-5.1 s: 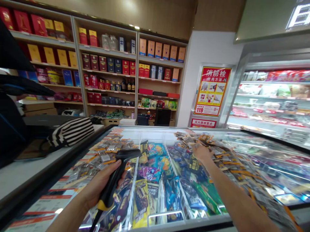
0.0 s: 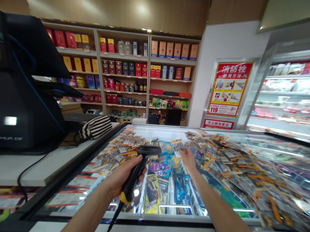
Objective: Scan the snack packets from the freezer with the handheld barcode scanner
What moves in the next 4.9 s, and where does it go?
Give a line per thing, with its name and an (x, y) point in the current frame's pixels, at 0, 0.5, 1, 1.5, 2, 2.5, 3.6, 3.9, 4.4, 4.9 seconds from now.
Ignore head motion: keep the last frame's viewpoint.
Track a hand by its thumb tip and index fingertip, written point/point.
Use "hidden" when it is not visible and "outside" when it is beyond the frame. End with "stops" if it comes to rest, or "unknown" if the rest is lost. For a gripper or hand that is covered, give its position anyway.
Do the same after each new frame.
black and yellow barcode scanner: (138, 169) (143, 170) (146, 168) (148, 166) (149, 167) (118, 164) (141, 167) (143, 167) (133, 167) (132, 170)
clear snack packet with orange edge: (178, 148) (178, 147) (178, 147) (180, 147) (179, 147) (156, 153) hidden hidden hidden hidden
left hand: (142, 157)/(146, 168) (147, 158)/(153, 167) (148, 157)/(157, 164) (149, 153)/(158, 162) (151, 155)/(159, 162) (121, 154)/(126, 159) (145, 158)/(148, 162) (146, 158)/(149, 163) (137, 157)/(140, 165) (136, 157)/(140, 167)
right hand: (181, 150)/(181, 148) (181, 150)/(181, 147) (181, 150)/(181, 147) (181, 151)/(182, 148) (182, 151)/(182, 147) (161, 150)/(162, 148) (234, 181)/(239, 169) (210, 172)/(215, 163) (196, 147)/(196, 145) (181, 153)/(177, 151)

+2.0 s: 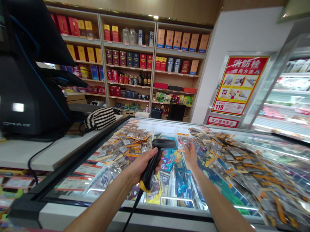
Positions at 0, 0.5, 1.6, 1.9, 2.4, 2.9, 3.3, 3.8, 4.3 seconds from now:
black and yellow barcode scanner: (154, 160) (123, 155) (146, 159) (147, 159) (138, 159) (137, 161) (135, 161) (143, 158) (150, 158)
clear snack packet with orange edge: (183, 142) (159, 147) hidden hidden hidden hidden hidden hidden hidden
clear snack packet with orange edge: hidden hidden hidden hidden hidden (181, 151) (180, 149) (181, 141) (183, 141)
left hand: (156, 148)/(163, 155) (126, 145)/(131, 150) (150, 150)/(153, 155) (151, 150)/(154, 156) (142, 149)/(144, 157) (141, 149)/(145, 159) (139, 149)/(142, 158) (145, 148)/(149, 155) (153, 149)/(158, 156)
right hand: (186, 146)/(186, 142) (164, 144)/(165, 142) (238, 179)/(244, 167) (213, 168)/(218, 160) (200, 143)/(200, 141) (184, 148)/(180, 146) (181, 148)/(182, 145) (179, 144)/(181, 142) (182, 145)/(183, 142)

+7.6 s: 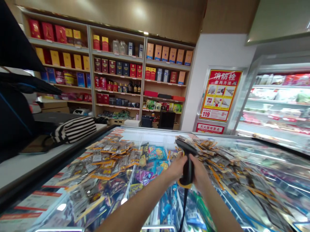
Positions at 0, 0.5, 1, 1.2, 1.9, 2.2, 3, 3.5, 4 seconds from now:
black and yellow barcode scanner: (187, 164) (209, 164) (185, 178) (173, 179) (176, 182) (173, 184) (209, 172) (207, 173) (204, 172)
clear snack packet with orange edge: hidden (177, 153) (149, 150) (148, 150) (142, 144) (142, 145) hidden hidden hidden
left hand: (184, 155)/(186, 155) (177, 152)/(176, 152) (145, 152)/(147, 153) (142, 152)/(145, 152) (140, 151)/(142, 151) (140, 152)/(142, 151) (163, 153)/(162, 153) (167, 153)/(165, 153) (179, 158)/(177, 157)
right hand: (189, 155)/(184, 153) (209, 154)/(205, 160) (183, 165)/(177, 168) (174, 165)/(166, 171) (176, 165)/(167, 170) (171, 168)/(164, 177) (207, 162)/(203, 163) (207, 160)/(200, 162) (206, 161)/(199, 161)

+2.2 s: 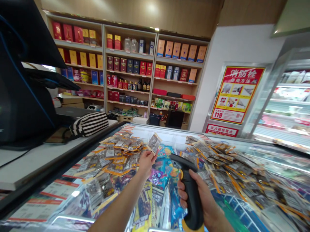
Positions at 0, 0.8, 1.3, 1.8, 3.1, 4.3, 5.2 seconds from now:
black and yellow barcode scanner: (190, 188) (229, 179) (228, 180) (224, 178) (195, 178) (199, 170) (141, 155)
clear snack packet with orange edge: hidden hidden hidden (194, 163) (151, 147) (149, 148) hidden
left hand: (151, 150)/(153, 149) (175, 152)/(174, 152) (178, 153)/(176, 153) (192, 159)/(189, 158) (150, 150)/(147, 146) (153, 150)/(154, 147) (142, 148)/(147, 150)
right hand: (188, 170)/(180, 179) (228, 167)/(222, 168) (227, 166)/(219, 166) (227, 166)/(217, 166) (194, 161)/(186, 165) (202, 159)/(197, 161) (200, 176)/(196, 168)

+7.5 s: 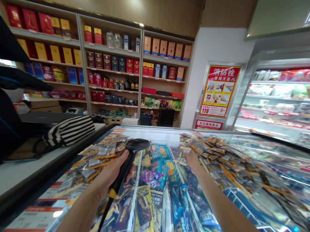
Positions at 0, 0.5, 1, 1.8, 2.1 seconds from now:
black and yellow barcode scanner: (126, 164) (106, 159) (117, 160) (126, 166) (132, 168)
clear snack packet with orange edge: hidden hidden (201, 165) (176, 163) (177, 156)
left hand: (130, 152)/(133, 165) (114, 148)/(111, 157) (124, 149)/(122, 161) (131, 152)/(132, 171) (135, 157)/(139, 171)

